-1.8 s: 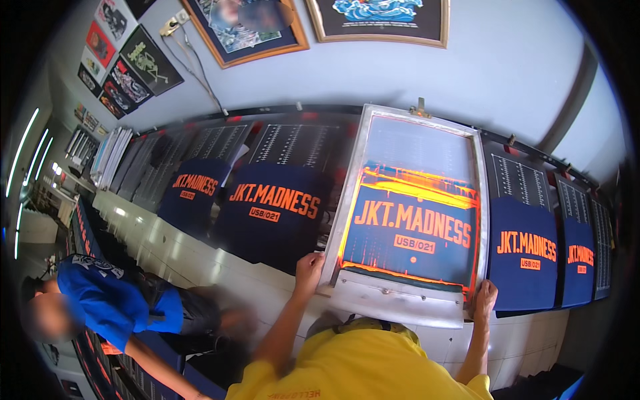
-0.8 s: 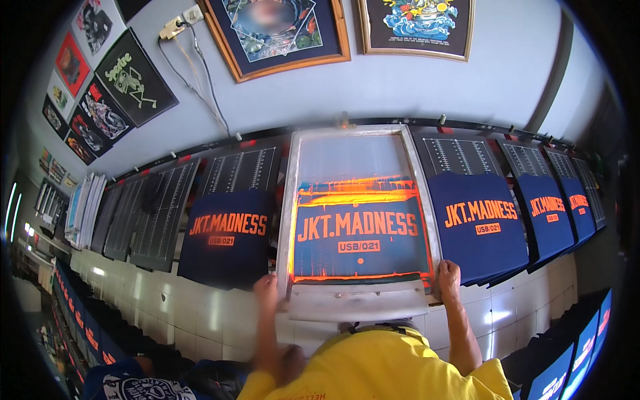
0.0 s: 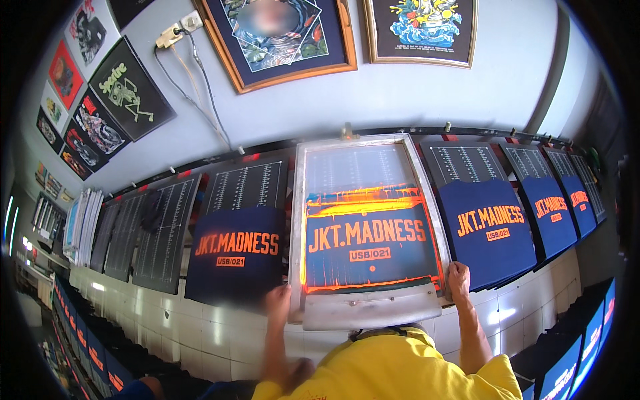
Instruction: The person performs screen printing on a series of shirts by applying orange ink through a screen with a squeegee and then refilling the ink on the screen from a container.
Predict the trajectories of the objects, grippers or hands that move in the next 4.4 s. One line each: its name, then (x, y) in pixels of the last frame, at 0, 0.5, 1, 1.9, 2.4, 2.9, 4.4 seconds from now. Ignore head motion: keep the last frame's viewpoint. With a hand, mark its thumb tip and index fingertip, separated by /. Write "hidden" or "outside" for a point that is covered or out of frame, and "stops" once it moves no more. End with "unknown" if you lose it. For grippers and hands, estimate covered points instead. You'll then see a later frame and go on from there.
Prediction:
aluminium screen printing frame: (364, 220) (362, 224) (352, 223) (350, 221) (359, 220) (368, 221) (370, 224)
metal squeegee: (372, 307) (367, 312) (347, 315) (344, 307) (365, 301) (379, 252) (390, 291)
left hand: (289, 286)/(288, 287) (283, 289)/(280, 296) (268, 288)/(266, 295) (254, 281)/(253, 286) (360, 333)/(364, 331) (375, 322)/(378, 335) (380, 326)/(379, 339)
right hand: (452, 263)/(449, 268) (447, 265)/(444, 272) (431, 270)/(429, 275) (418, 270)/(424, 258) (387, 307)/(384, 297) (400, 257)/(401, 248) (412, 295)/(413, 284)

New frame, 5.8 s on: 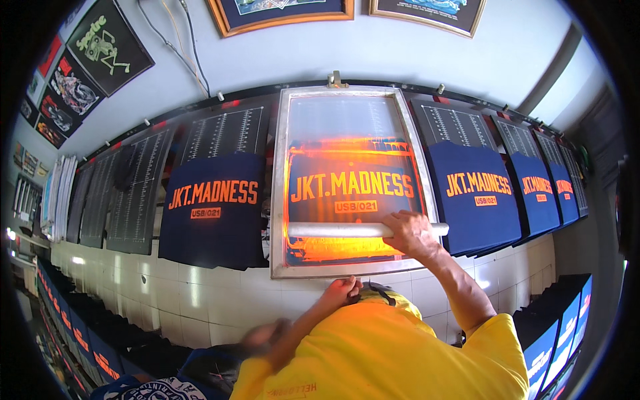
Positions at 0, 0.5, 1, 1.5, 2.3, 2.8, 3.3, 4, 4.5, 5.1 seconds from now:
metal squeegee: (364, 230) (365, 253) (360, 258) (355, 250) (351, 258) (350, 198) (347, 189) (352, 261) (344, 190) (350, 188)
left hand: (354, 277)/(360, 289) (350, 282)/(351, 289) (341, 283)/(343, 294) (313, 267)/(312, 248) (290, 268)/(297, 255) (284, 209)/(290, 201) (281, 196)/(287, 188) (284, 269)/(294, 256) (284, 194)/(291, 185) (282, 193)/(288, 185)
right hand: (386, 236)/(385, 223) (389, 258)/(388, 254) (382, 262)/(380, 256) (376, 253)/(373, 243) (413, 263)/(411, 256) (404, 197)/(404, 194) (404, 186)/(404, 182) (413, 263)/(412, 254) (400, 191)/(401, 186) (417, 188)/(416, 186)

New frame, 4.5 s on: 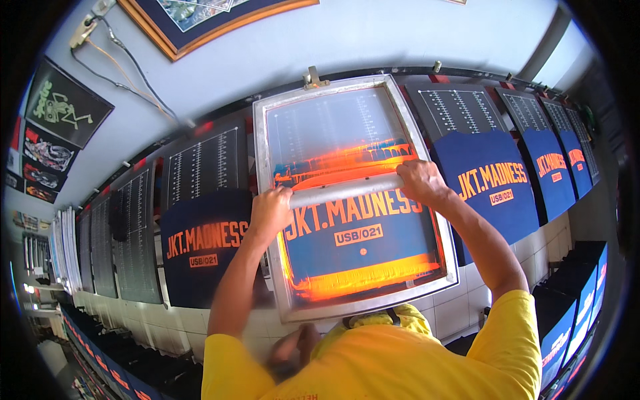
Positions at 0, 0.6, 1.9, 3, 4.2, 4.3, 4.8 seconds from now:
aluminium screen printing frame: (348, 190) (348, 190) (347, 177) (353, 178) (269, 208) (258, 213) (219, 223)
metal squeegee: (346, 190) (351, 192) (359, 263) (375, 258) (356, 263) (350, 266) (326, 260)
left hand: (284, 205)/(289, 194) (281, 209)/(286, 200) (275, 255)/(273, 252) (287, 238)/(287, 246) (252, 286)/(259, 286) (248, 289)/(255, 290) (231, 291)/(238, 292)
right hand: (405, 180)/(405, 176) (423, 180)/(422, 178) (441, 217)/(441, 213) (456, 203)/(454, 214) (418, 157)/(421, 166) (412, 157)/(416, 166) (378, 140)/(382, 150)

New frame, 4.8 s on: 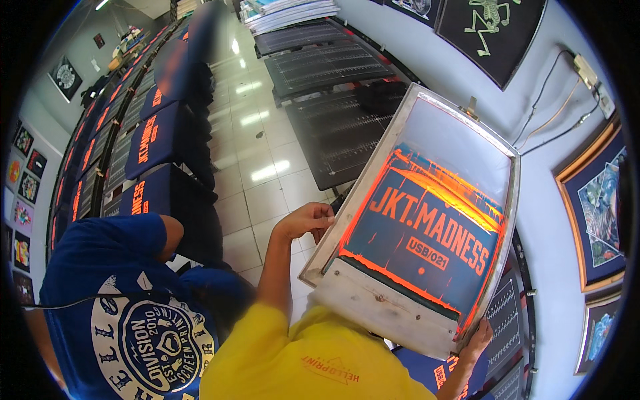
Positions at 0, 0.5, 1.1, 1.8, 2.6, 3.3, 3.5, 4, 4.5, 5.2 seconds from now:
aluminium screen printing frame: (432, 214) (407, 200) (393, 195) (391, 178) (388, 178) (422, 253) (427, 252) (429, 251) (433, 253) (437, 259)
metal squeegee: (385, 308) (367, 297) (353, 289) (341, 272) (301, 226) (335, 287) (341, 289) (344, 289) (347, 290) (356, 296)
left hand: (334, 220)/(330, 224) (301, 215)/(300, 219) (283, 209)/(283, 215) (279, 186)/(280, 192) (293, 138)/(295, 143) (338, 199)/(341, 199) (342, 200)/(344, 199) (346, 201)/(347, 201) (350, 203)/(349, 203) (360, 206)/(354, 206)
right hand: (485, 319)/(476, 324) (470, 300)/(462, 304) (456, 289)/(447, 293) (447, 285)/(439, 290) (383, 295)/(377, 294) (395, 361)/(391, 360) (400, 359)/(395, 358) (405, 357)/(401, 357) (408, 359)/(399, 359) (415, 356)/(411, 354)

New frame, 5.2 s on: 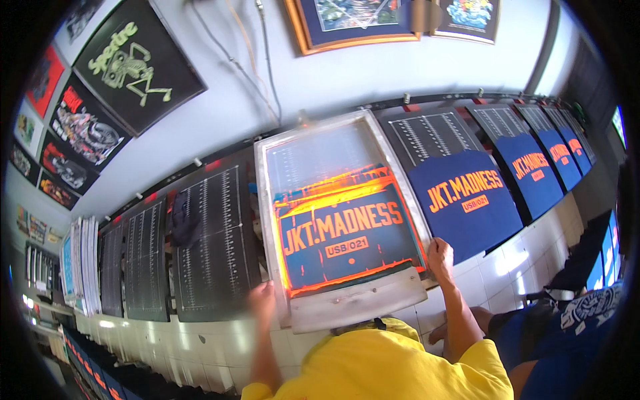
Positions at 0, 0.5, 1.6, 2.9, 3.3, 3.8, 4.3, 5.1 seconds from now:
aluminium screen printing frame: (338, 213) (354, 206) (347, 204) (317, 239) (319, 235) (315, 231) (315, 232) (321, 225)
metal squeegee: (359, 301) (368, 295) (363, 299) (337, 300) (325, 226) (315, 207) (332, 278) (333, 208)
left hand: (270, 282)/(270, 286) (281, 288)/(280, 287) (277, 284)/(277, 290) (341, 330)/(355, 331) (347, 327)/(351, 338) stops
right hand: (434, 241)/(432, 244) (440, 234)/(439, 231) (438, 234)/(435, 232) (357, 305)/(352, 298) (341, 233)/(339, 223) (330, 214)/(327, 204) (348, 279)/(346, 272) (351, 212)/(347, 202)

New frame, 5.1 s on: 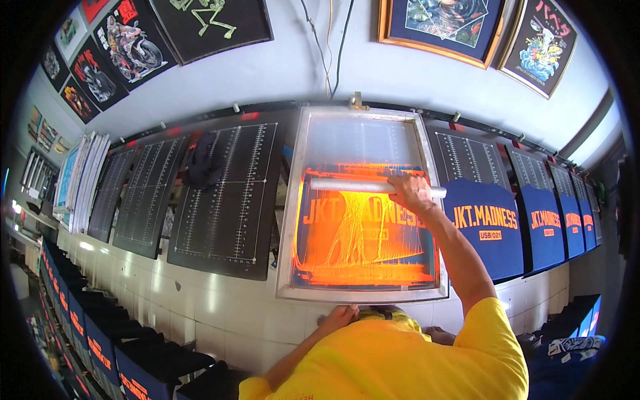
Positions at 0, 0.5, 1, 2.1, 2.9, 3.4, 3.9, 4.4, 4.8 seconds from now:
metal squeegee: (375, 187) (375, 246) (375, 290) (380, 287) (381, 286) (382, 269) (382, 284) (386, 215) (382, 177)
left hand: (355, 305)/(354, 319) (357, 303)/(355, 315) (362, 307)/(361, 317) (285, 257)/(281, 251) (317, 295)/(315, 280) (319, 278)/(328, 264) (322, 286)/(330, 274) (330, 216)/(338, 208) (334, 179)/(339, 172)
right hand: (393, 195)/(393, 184) (396, 252)/(399, 246) (387, 310)/(393, 291) (456, 254)/(454, 251) (436, 293)/(442, 272) (437, 277)/(436, 266) (436, 288)/(437, 280) (433, 221)/(432, 214) (427, 180)/(428, 175)

